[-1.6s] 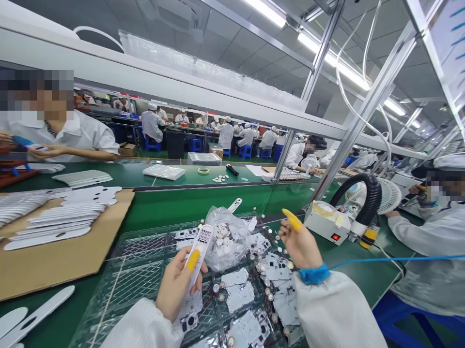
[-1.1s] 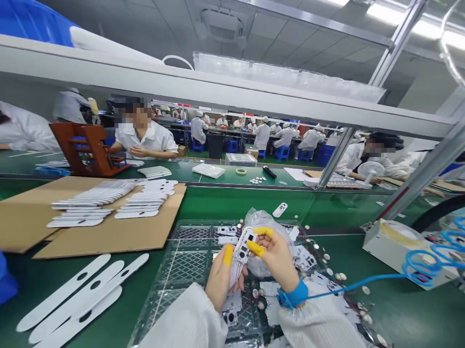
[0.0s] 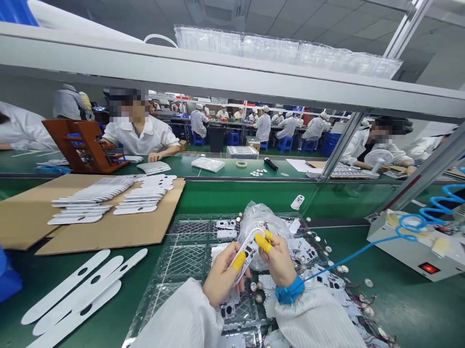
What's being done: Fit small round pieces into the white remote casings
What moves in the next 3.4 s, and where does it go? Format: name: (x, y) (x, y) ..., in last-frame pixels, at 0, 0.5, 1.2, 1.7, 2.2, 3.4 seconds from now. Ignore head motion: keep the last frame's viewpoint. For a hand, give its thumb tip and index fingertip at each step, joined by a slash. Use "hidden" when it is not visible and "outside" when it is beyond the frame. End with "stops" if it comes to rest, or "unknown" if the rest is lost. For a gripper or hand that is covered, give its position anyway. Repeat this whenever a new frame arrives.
white remote casing: (247, 250) (214, 213) (215, 202) stops
white remote casing: (107, 281) (107, 281) (107, 281) (110, 295) (112, 259) (231, 253)
left hand: (247, 255)/(246, 261) (211, 219)/(211, 223) (156, 233)/(157, 226) (106, 312)/(107, 293) (127, 263)/(127, 257) (239, 269)/(242, 242)
right hand: (258, 238)/(257, 242) (261, 238)/(258, 233) (264, 234)/(261, 229) (263, 238)/(259, 225) (257, 237)/(256, 229) (250, 254)/(243, 240)

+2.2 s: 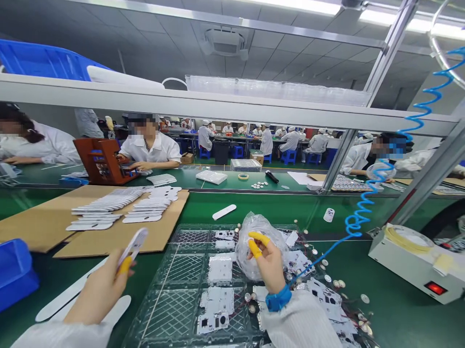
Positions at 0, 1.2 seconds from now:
white remote casing: (129, 253) (223, 254)
left hand: (136, 264)/(136, 259) (235, 277)/(239, 251)
right hand: (252, 245)/(251, 238) (245, 262)/(238, 247)

